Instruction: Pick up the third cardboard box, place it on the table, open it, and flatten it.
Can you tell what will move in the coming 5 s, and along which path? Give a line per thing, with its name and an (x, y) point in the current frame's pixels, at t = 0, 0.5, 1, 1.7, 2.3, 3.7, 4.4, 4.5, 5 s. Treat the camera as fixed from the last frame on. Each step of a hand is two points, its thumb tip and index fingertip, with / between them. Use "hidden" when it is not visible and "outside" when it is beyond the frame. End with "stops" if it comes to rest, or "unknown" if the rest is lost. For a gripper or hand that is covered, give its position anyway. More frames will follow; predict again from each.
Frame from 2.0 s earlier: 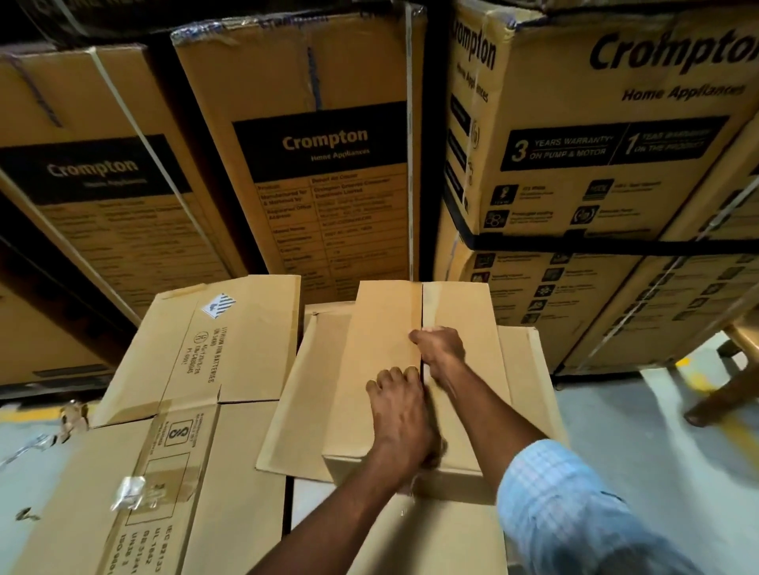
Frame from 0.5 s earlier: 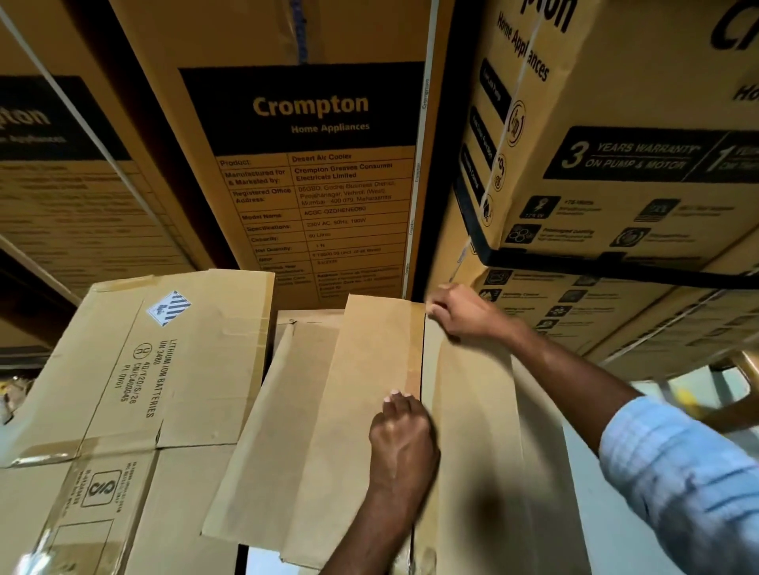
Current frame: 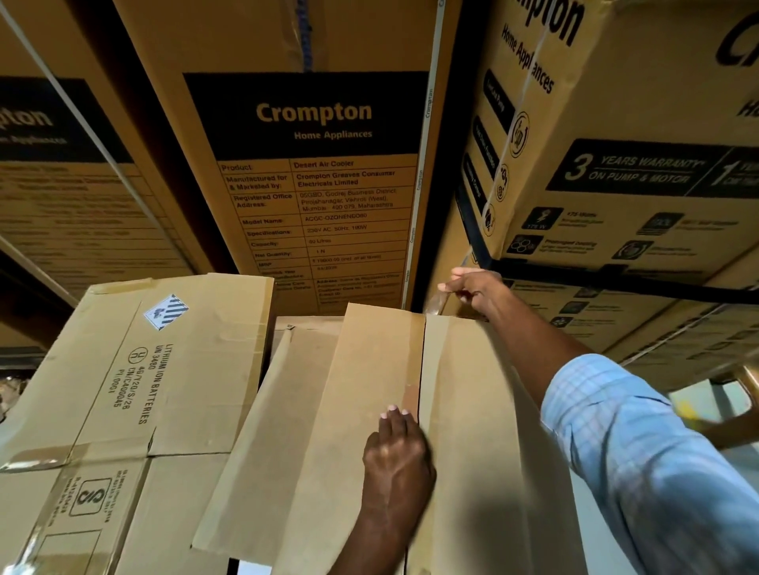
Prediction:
brown cardboard box with white labels: (409, 448) (406, 449) (406, 452) (407, 451) (409, 451) (400, 474) (405, 455) (405, 453) (385, 452)
left hand: (406, 465)/(402, 458) (413, 470)/(403, 455) (408, 470)/(403, 458) (411, 482)/(402, 461) (412, 468)/(406, 456) (394, 483)/(395, 476) (426, 335)/(418, 331) (434, 332)/(420, 326) (395, 277)/(390, 279)
right hand: (440, 294)/(444, 281) (424, 325)/(439, 295) (432, 330)/(439, 313) (444, 287)/(443, 295) (460, 328)/(459, 335) (430, 341)/(430, 313) (440, 344)/(427, 340) (437, 355)/(431, 347) (418, 332)/(429, 323)

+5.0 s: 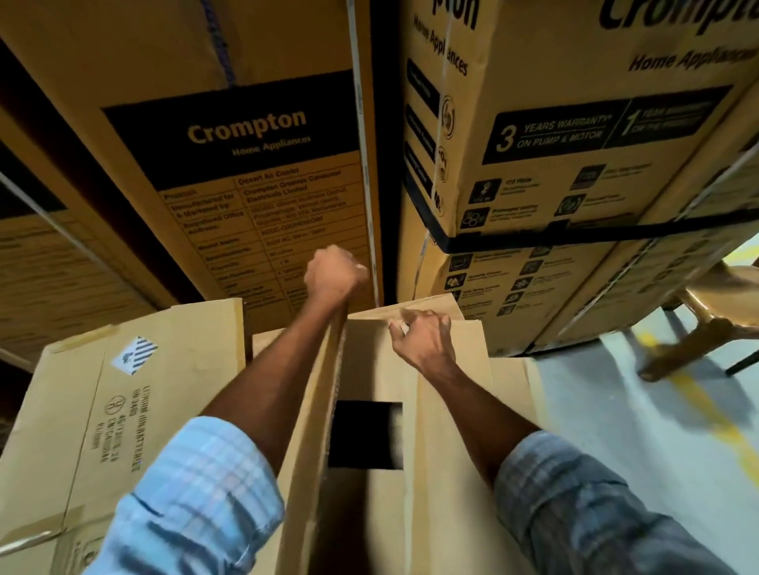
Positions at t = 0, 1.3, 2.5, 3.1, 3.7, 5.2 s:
brown cardboard box with white labels: (385, 439) (405, 456) (409, 510) (403, 469) (407, 481) (274, 535)
left hand: (361, 272)/(357, 275) (291, 333)/(284, 320) outside/(339, 539) outside/(333, 552) (317, 505)/(229, 462) outside
right hand: (394, 320)/(403, 309) (525, 363)/(555, 308) (451, 400)/(438, 347) (433, 341)/(432, 298) (528, 377)/(630, 328) outside

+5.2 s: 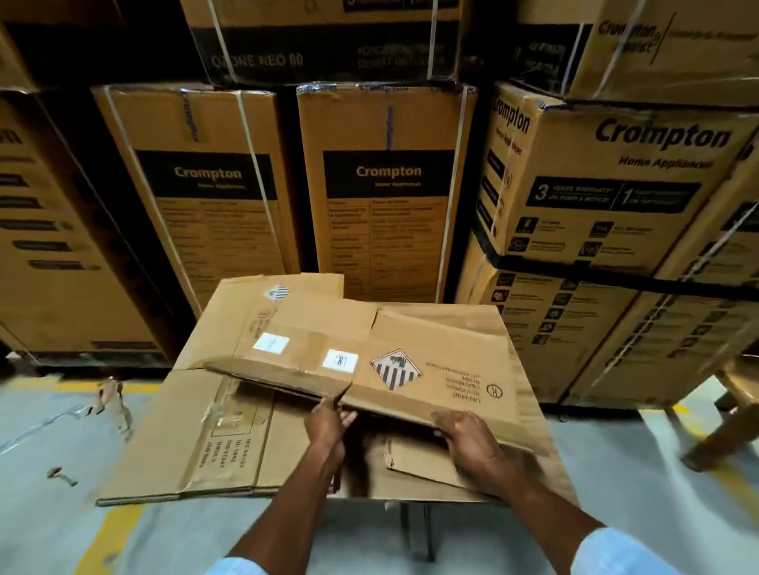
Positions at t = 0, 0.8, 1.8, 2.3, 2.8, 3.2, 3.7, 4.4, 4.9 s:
brown cardboard box with white labels: (370, 362) (369, 386) (361, 371) (255, 378) (249, 368) (245, 371) (248, 374) (317, 432) (389, 536)
stack of flattened cardboard boxes: (225, 385) (225, 385) (225, 385) (225, 385) (225, 385) (225, 385) (274, 400) (348, 444) (441, 541)
left hand: (335, 399)/(343, 399) (333, 432)/(325, 437) (158, 425)/(181, 419) (200, 462)/(200, 467) (228, 453)/(228, 471) (176, 426)/(139, 429) (176, 396)/(158, 394) (249, 426)/(215, 444) (329, 450)/(318, 448)
right hand: (452, 434)/(428, 412) (419, 440)/(414, 454) (443, 377)/(466, 386) (308, 388)/(317, 373) (310, 416)/(330, 416) (330, 402)/(338, 408) (312, 409)/(338, 435) (401, 480)/(424, 512) outside

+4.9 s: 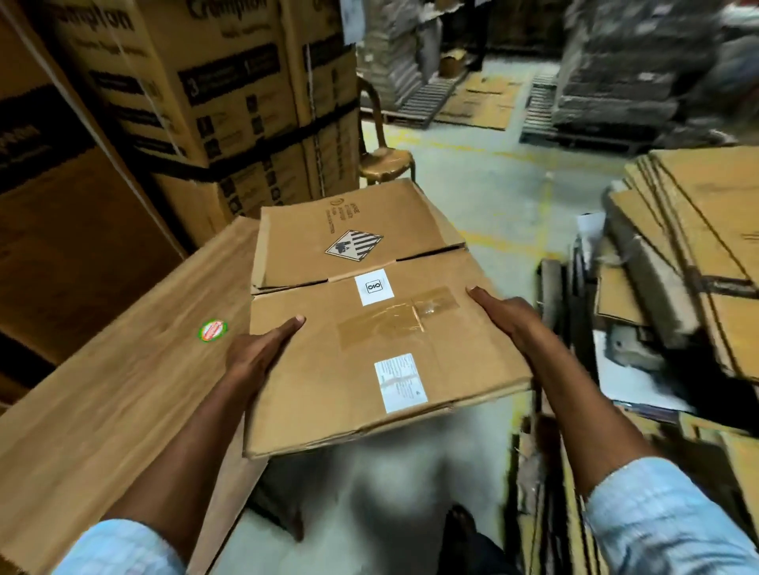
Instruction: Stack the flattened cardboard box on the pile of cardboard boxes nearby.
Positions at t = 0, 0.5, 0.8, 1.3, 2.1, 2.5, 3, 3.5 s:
brown cardboard box with white labels: (374, 302) (572, 248) outside outside outside outside outside outside
stack of flattened cardboard boxes: (377, 320) (575, 263) outside outside outside outside outside outside
left hand: (302, 316)/(282, 352) (484, 231)/(451, 249) (648, 220)/(599, 226) outside outside outside outside outside
right hand: (467, 290)/(485, 319) (725, 283)/(715, 334) outside outside outside outside outside outside

